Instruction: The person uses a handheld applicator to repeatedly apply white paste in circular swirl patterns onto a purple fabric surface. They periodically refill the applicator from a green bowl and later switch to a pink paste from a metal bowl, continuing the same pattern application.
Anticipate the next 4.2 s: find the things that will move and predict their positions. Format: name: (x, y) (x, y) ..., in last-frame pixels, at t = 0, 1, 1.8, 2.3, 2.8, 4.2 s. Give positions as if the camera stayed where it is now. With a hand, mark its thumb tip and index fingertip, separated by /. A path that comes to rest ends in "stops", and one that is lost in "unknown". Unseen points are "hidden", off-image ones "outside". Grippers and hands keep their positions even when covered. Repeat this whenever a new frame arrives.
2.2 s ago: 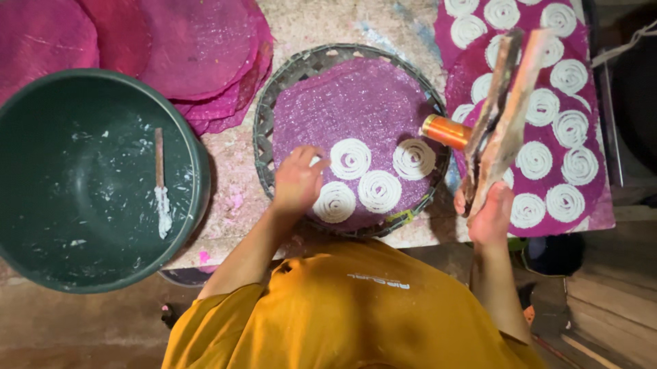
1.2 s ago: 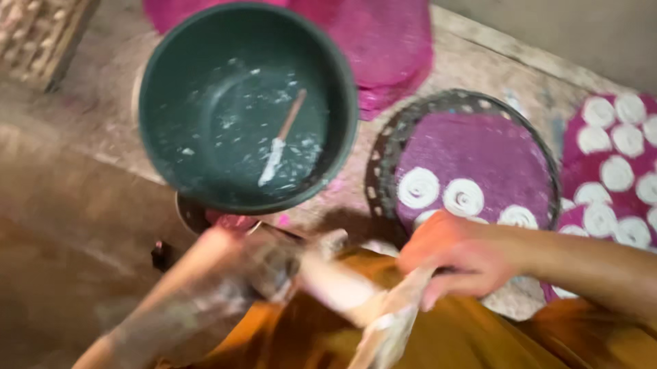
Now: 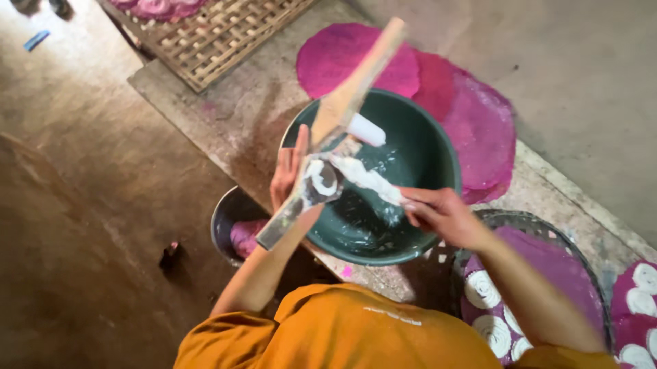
wooden dough press with copper nozzle: (323, 159) (306, 150) (316, 138) (313, 132) (315, 132) (334, 133)
thin spatula knife with wooden handle: (378, 184) (356, 159) (353, 177) (349, 159) (352, 161) (353, 127)
left hand: (325, 172)/(318, 156) (283, 147)/(299, 131) (332, 161)/(319, 140) (330, 152)/(315, 137) (334, 153)/(316, 133) (348, 158)/(336, 140)
right hand: (408, 207)/(393, 190) (406, 199)/(383, 166) (377, 207)/(372, 220) (366, 197)/(371, 196) (371, 190)/(364, 205) (376, 174)/(376, 178)

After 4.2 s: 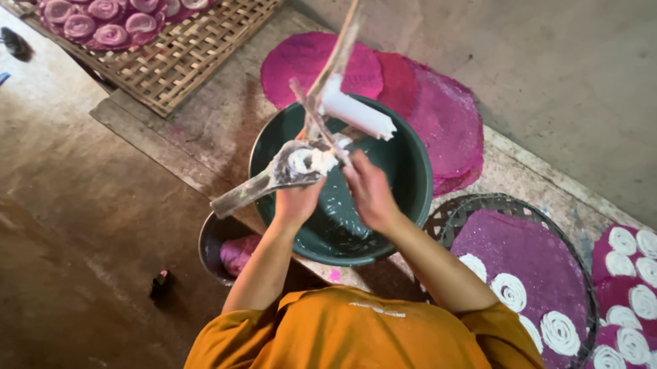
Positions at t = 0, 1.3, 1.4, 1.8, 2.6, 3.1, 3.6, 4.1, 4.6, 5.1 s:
wooden dough press with copper nozzle: (308, 138) (295, 128) (297, 130) (288, 134) (288, 163) (300, 159) (303, 163) (327, 156) (318, 142) (309, 143)
thin spatula knife with wooden handle: (326, 131) (325, 189) (343, 180) (347, 170) (382, 124) (383, 144) (378, 168) (386, 146) (367, 134) (364, 138)
left hand: (325, 162)/(311, 145) (305, 149)/(296, 132) (307, 150)/(300, 134) (306, 153)/(293, 121) (278, 206)/(283, 185) (302, 207)/(305, 177) (308, 204)/(310, 181) (330, 174)/(324, 151) (343, 170)/(315, 125) (331, 169)/(289, 123)
right hand: (354, 174)/(354, 179) (352, 209)/(343, 181) (354, 204)/(348, 175) (370, 205)/(360, 182) (452, 151)/(424, 121) (434, 168)/(414, 137) (429, 194)/(406, 177) (422, 179)/(413, 156) (418, 170)/(399, 132) (420, 167)/(396, 135)

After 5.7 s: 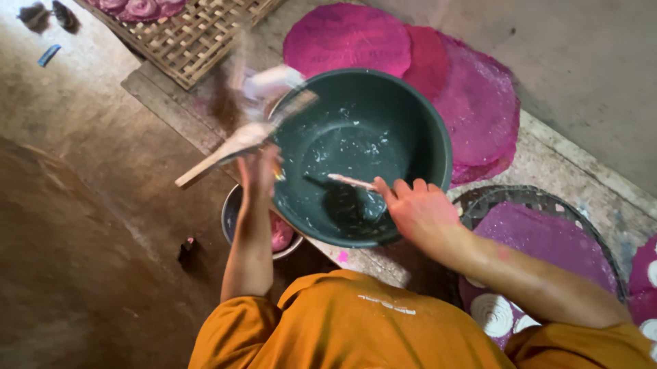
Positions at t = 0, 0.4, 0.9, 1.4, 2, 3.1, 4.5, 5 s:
wooden dough press with copper nozzle: (251, 118) (432, 186) (576, 308) (630, 319) outside (596, 280) (601, 267) (648, 254)
round woven tray with purple mesh liner: (539, 269) (539, 269) (539, 269) (539, 269) (543, 279) (595, 273) stops
left hand: (278, 148)/(272, 133) (408, 233)/(417, 214) (550, 315)/(557, 299) (608, 342)/(623, 319) (486, 236)/(474, 216) (548, 191)/(565, 209) (548, 176)/(571, 195) (606, 159)/(627, 180)
right hand: (404, 209)/(381, 180) (492, 210)/(479, 172) outside/(654, 352) outside/(624, 343) outside/(648, 345) (624, 322)/(603, 342) (638, 313)/(611, 339) outside/(647, 323)

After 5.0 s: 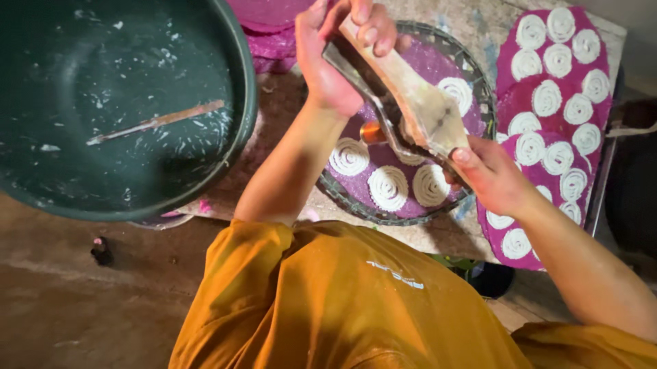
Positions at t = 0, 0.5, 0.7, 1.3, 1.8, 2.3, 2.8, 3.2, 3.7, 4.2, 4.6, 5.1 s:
wooden dough press with copper nozzle: (416, 111) (393, 98) (397, 96) (453, 104) (478, 138) (475, 138) (417, 115) (406, 106) (417, 91) (419, 88) (430, 101) (413, 108)
left hand: (320, 4)/(355, 26) outside/(335, 12) (336, 93)/(346, 75) (324, 159)/(327, 151) (346, 184)/(351, 176) (362, 187)/(357, 155) (338, 33)/(364, 53) (329, 36)/(349, 56) (338, 6)/(363, 28) (339, 3)/(363, 24) (347, 20)/(369, 37) (337, 23)/(355, 43)
right hand: (458, 151)/(450, 170) (439, 143)/(416, 149) (443, 144)/(417, 145) (482, 159)/(439, 149) (499, 195)/(447, 177) (502, 189)/(449, 176) (451, 134)/(442, 156) (441, 128)/(439, 145) (454, 116)/(441, 126) (458, 113)/(452, 134) (467, 120)/(461, 144) (453, 124)/(451, 153)

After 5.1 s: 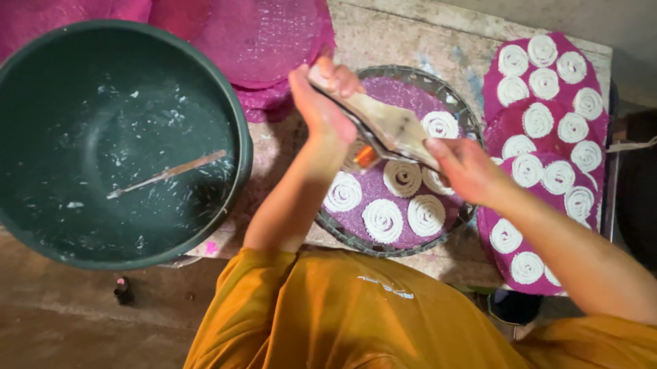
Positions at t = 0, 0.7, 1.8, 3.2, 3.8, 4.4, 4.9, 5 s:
wooden dough press with copper nozzle: (388, 128) (425, 96) (467, 114) (415, 63) (235, 74) stops
green plastic basin: (118, 144) (118, 144) (118, 144) (118, 144) (95, 164) (22, 220) outside outside
thin spatula knife with wooden handle: (167, 173) (167, 173) (167, 173) (167, 173) (167, 173) outside (137, 303) (142, 307)
left hand: (306, 61)/(324, 77) (348, 7)/(371, 27) (328, 134)/(328, 119) (267, 201)/(276, 184) (146, 253)/(129, 234) (99, 323)/(83, 300) outside outside
right hand: (431, 139)/(436, 167) (462, 119)/(464, 140) (489, 158)/(456, 169) (402, 127)/(411, 120) (222, 109)/(216, 91) (104, 213)/(103, 209) (159, 313)/(165, 318) (144, 307)/(153, 310)

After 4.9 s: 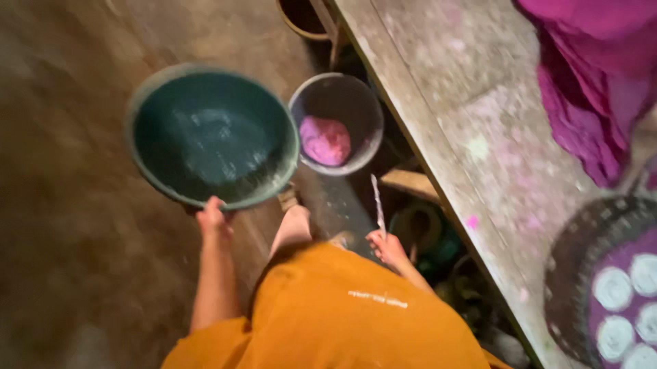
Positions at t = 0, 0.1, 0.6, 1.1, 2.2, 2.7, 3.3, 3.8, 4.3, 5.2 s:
wooden dough press with copper nozzle: outside outside outside outside outside outside outside outside outside (627, 89)
green plastic basin: (214, 136) (223, 167) (225, 125) (249, 102) hidden (235, 89) stops
thin spatula knife with wooden handle: (379, 210) (369, 212) (338, 141) (385, 139) (360, 210) (614, 177) (557, 126) (487, 139) (487, 139) hidden
grey basin with pink dough: (336, 123) (336, 123) (336, 123) (356, 118) (264, 179) (462, 51) (493, 63) (487, 55) (493, 58) (624, 42)
left hand: (218, 200)/(221, 203) (221, 205)/(223, 210) (233, 163)/(231, 168) (273, 133)/(278, 141) (226, 202)/(222, 204) (365, 65)/(363, 44) (359, 34)/(352, 12) (347, 49)/(358, 6) (347, 58)/(353, 14) (574, 156)/(612, 125)
right hand: (361, 224)/(357, 231) (348, 205)/(345, 211) (339, 150)/(341, 155) (373, 137)/(383, 137) (351, 220)/(345, 226) (549, 196)/(545, 185) (572, 195)/(575, 153) (463, 114)/(443, 105) (435, 91)/(440, 49) (606, 114)/(618, 113)

